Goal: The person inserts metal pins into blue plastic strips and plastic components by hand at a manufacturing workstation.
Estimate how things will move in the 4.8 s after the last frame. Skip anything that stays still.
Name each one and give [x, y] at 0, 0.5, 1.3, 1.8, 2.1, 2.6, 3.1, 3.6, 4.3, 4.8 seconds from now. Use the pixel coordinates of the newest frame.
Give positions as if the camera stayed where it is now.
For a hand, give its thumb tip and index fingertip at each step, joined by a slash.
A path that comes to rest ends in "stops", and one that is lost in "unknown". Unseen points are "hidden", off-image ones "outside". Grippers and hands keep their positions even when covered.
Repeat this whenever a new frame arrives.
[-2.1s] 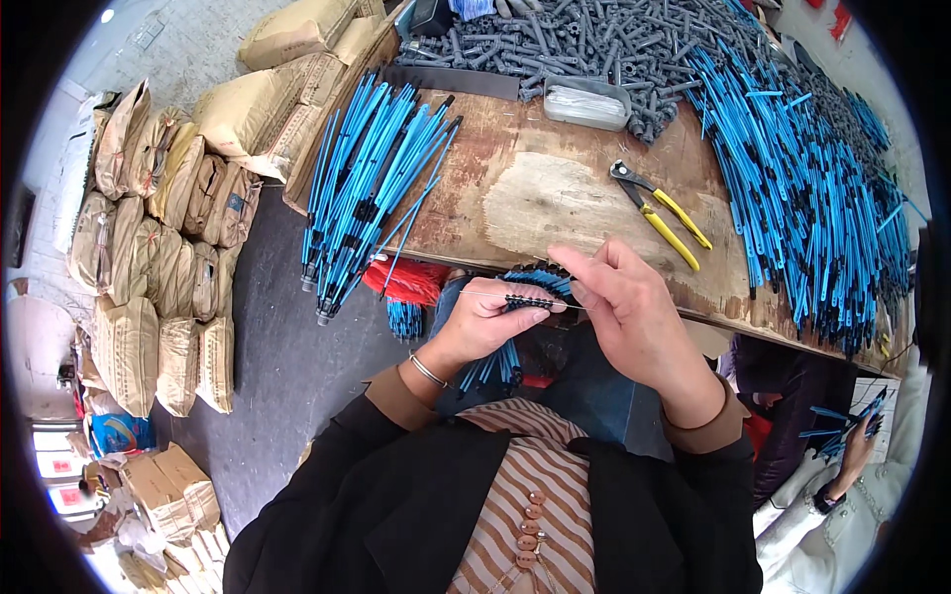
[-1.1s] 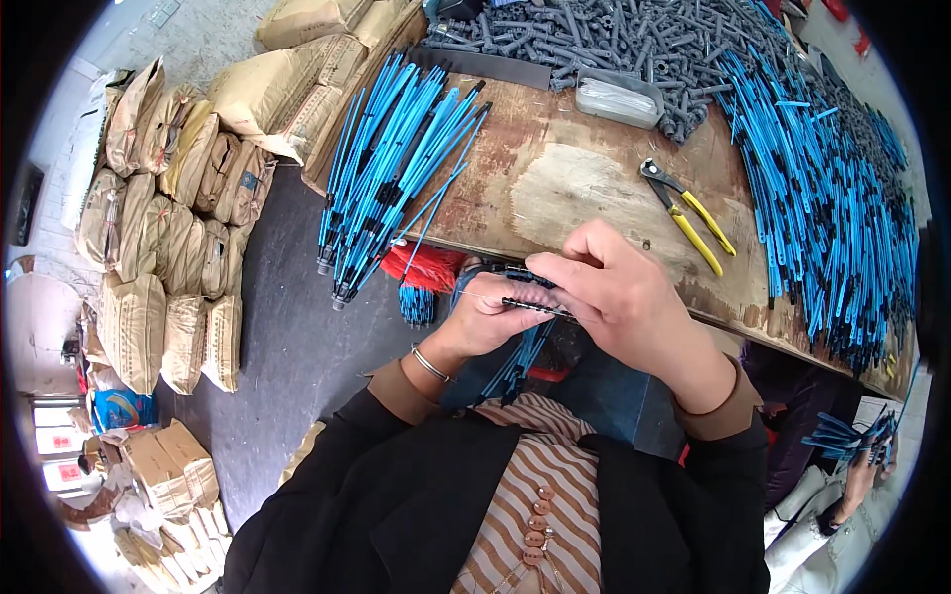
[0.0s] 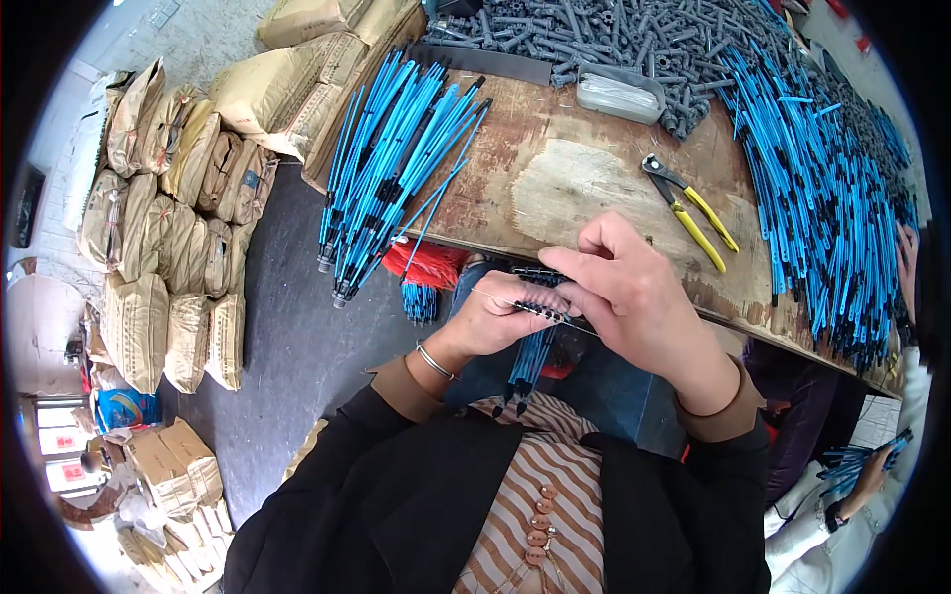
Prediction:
bundle of blue plastic strips with black ends: [536, 319] [546, 319] [556, 294] [558, 283] [561, 277] [563, 274] [563, 219] [542, 346] [547, 326] [554, 326]
thin metal pin: [575, 325] [576, 325] [594, 282] [567, 257] [562, 253] [560, 253] [567, 140] [497, 448] [522, 426] [529, 427]
thin metal pin: hidden hidden hidden hidden hidden hidden hidden hidden [651, 66] [647, 257]
left hand: [552, 317]/[566, 309] [556, 313]/[568, 303] [571, 299]/[580, 289] [571, 291]/[582, 276] [572, 287]/[584, 271] [573, 285]/[590, 267] [579, 224]/[592, 202] [545, 382]/[552, 372] [526, 369]/[556, 352] [534, 369]/[559, 352]
right hand: [574, 289]/[559, 262] [567, 291]/[547, 267] [626, 255]/[630, 246] [629, 258]/[624, 241] [635, 254]/[627, 245] [618, 255]/[612, 252] [717, 244]/[722, 216] [699, 192]/[697, 184] [630, 94]/[633, 92] [668, 281]/[659, 262]

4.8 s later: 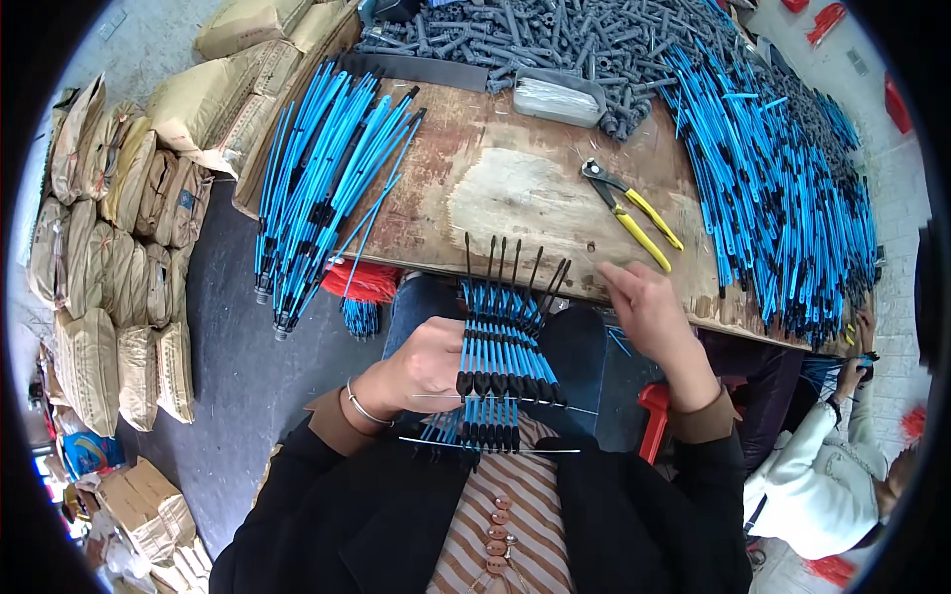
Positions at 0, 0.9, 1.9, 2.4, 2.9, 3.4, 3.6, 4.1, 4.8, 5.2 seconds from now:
bundle of blue plastic strips with black ends: [502, 346] [509, 348] [501, 334] [498, 334] [495, 331] [492, 329] [494, 330] [499, 336] [495, 326] [498, 324]
thin metal pin: [489, 448] [494, 450] [488, 431] [485, 429] [484, 424] [483, 421] [484, 423] [485, 424] [474, 415] [481, 410]
thin metal pin: [591, 264] [596, 278] [570, 248] [559, 238] [551, 230] hidden hidden hidden hidden hidden
left hand: [486, 390]/[510, 371] [501, 390]/[520, 370] [493, 378]/[508, 364] [494, 376]/[507, 366] [495, 369]/[509, 361] [491, 368]/[507, 360] [490, 370]/[508, 362] [491, 377]/[506, 367] [491, 368]/[503, 357] [495, 365]/[507, 358]
right hand: [614, 287]/[604, 269] [621, 299]/[610, 281] [597, 261]/[583, 247] [587, 252]/[575, 241] [578, 243]/[565, 232] [567, 233]/[545, 216] [567, 235]/[531, 219] [581, 245]/[554, 239] [568, 237]/[545, 234] [574, 237]/[551, 234]

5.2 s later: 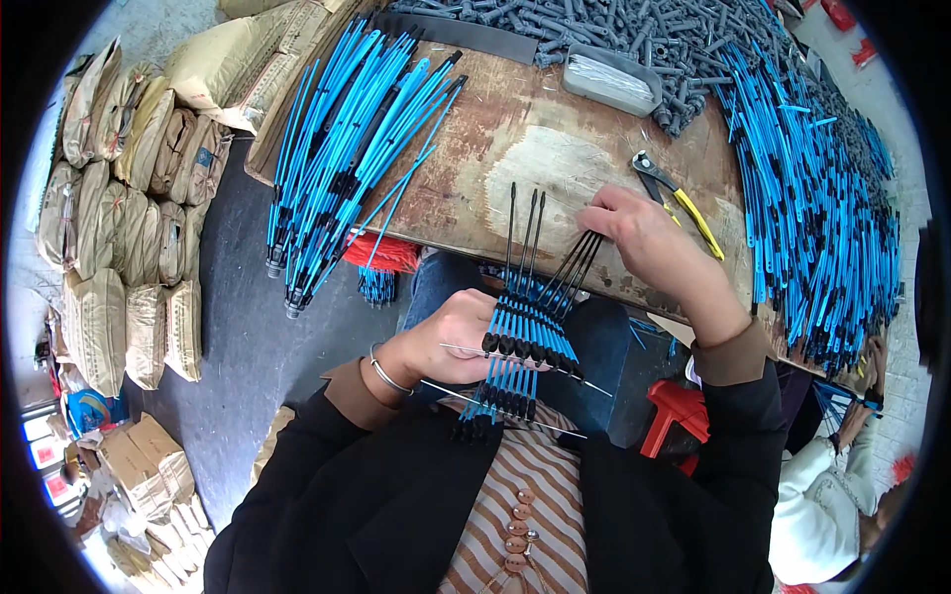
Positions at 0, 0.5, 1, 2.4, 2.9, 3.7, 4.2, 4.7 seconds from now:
bundle of blue plastic strips with black ends: [529, 319] [530, 319] [526, 315] [521, 303] [516, 304] [498, 378] [526, 357] [530, 362]
thin metal pin: [504, 413] [504, 411] [498, 405] [489, 390] [490, 382] [499, 375] [535, 315] [529, 307]
left hand: [523, 366]/[536, 358] [522, 363]/[536, 359] [518, 358]/[535, 355] [516, 351]/[533, 350] [513, 361]/[534, 348] [517, 409]/[532, 393] [541, 378]/[547, 355] [497, 390]/[491, 342]
right hand: [616, 231]/[592, 225] [609, 227]/[583, 220] [588, 228]/[563, 215] [578, 214]/[561, 207] [566, 209]/[520, 203] [525, 371]/[502, 356] [505, 368]/[535, 318] [505, 353]/[547, 315]

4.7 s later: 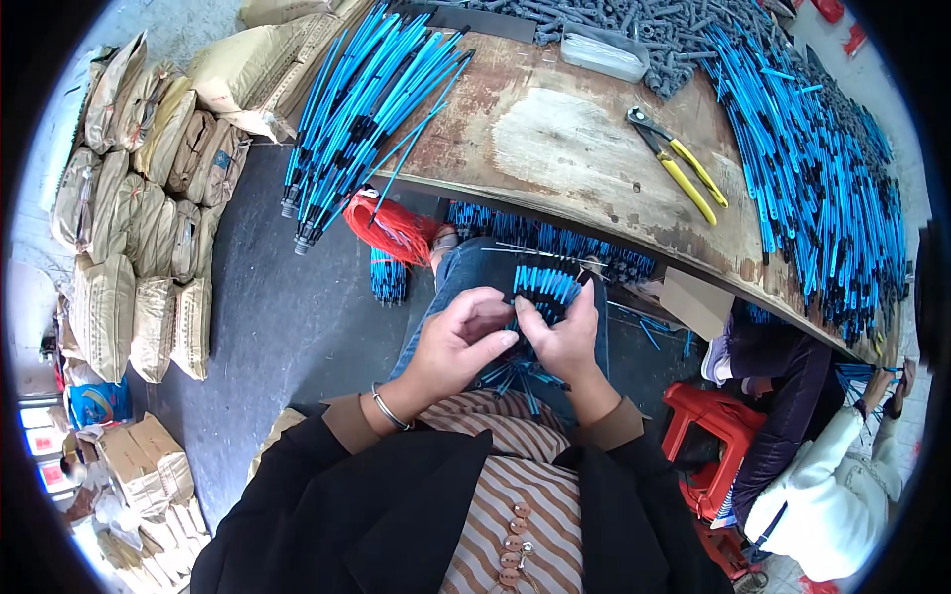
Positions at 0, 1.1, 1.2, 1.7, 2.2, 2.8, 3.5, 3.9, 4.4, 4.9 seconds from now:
bundle of blue plastic strips with black ends: [541, 312] [532, 304] [536, 301] [543, 295] [553, 284] [550, 288] [547, 284] stops
thin metal pin: [538, 254] [549, 272] [551, 275] [555, 261] [566, 261] [548, 260] [559, 251] hidden hidden hidden
gray plastic tubular component: hidden hidden hidden hidden hidden hidden [664, 19] [517, 189] [521, 214] [524, 207]
left hand: [507, 335]/[499, 285] [523, 254]/[530, 234] [524, 263]/[532, 231] [500, 3]/outside outside [645, 21]/[640, 14] [669, 36]/[665, 18] [507, 193]/[520, 164] [506, 212]/[524, 183] [532, 262]/[531, 181]
right hand: [515, 303]/[556, 262] [511, 296]/[529, 277] [512, 296]/[529, 278] [524, 284]/[545, 277] [534, 277]/[553, 270] [532, 279]/[555, 272] [533, 277]/[553, 269] [523, 284]/[541, 268] [514, 283]/[539, 268] [517, 275]/[543, 263]

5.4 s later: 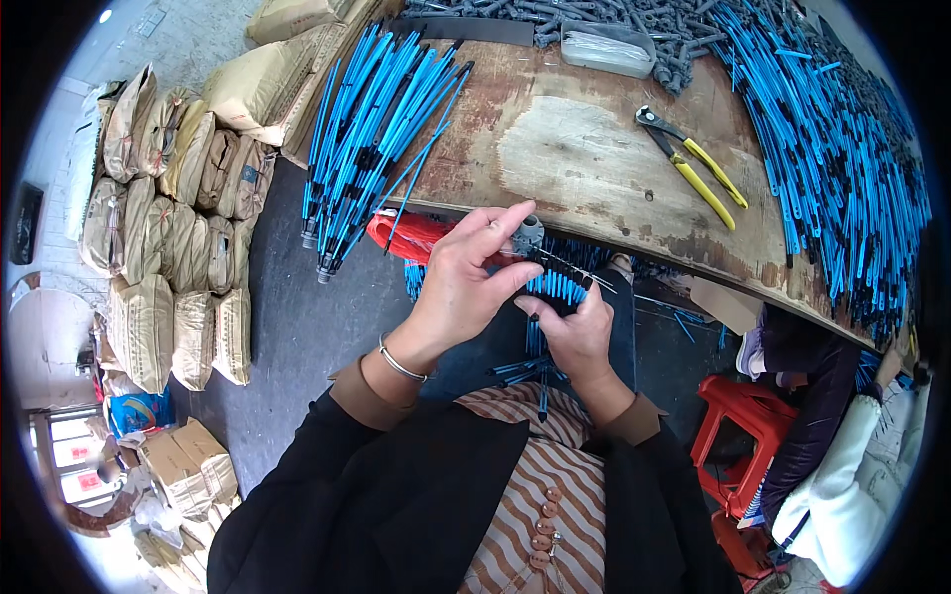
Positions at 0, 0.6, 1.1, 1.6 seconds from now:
bundle of blue plastic strips with black ends: [554, 301] [548, 302] [533, 297] [527, 302]
gray plastic tubular component: [528, 235] [521, 244] [502, 245] [495, 262]
left hand: [533, 275]/[530, 204] [524, 278]/[522, 217] [504, 282]/[502, 232] [496, 288]/[501, 240]
right hand: [522, 297]/[555, 278] [529, 299]/[546, 277] [517, 295]/[537, 271] [514, 298]/[538, 275]

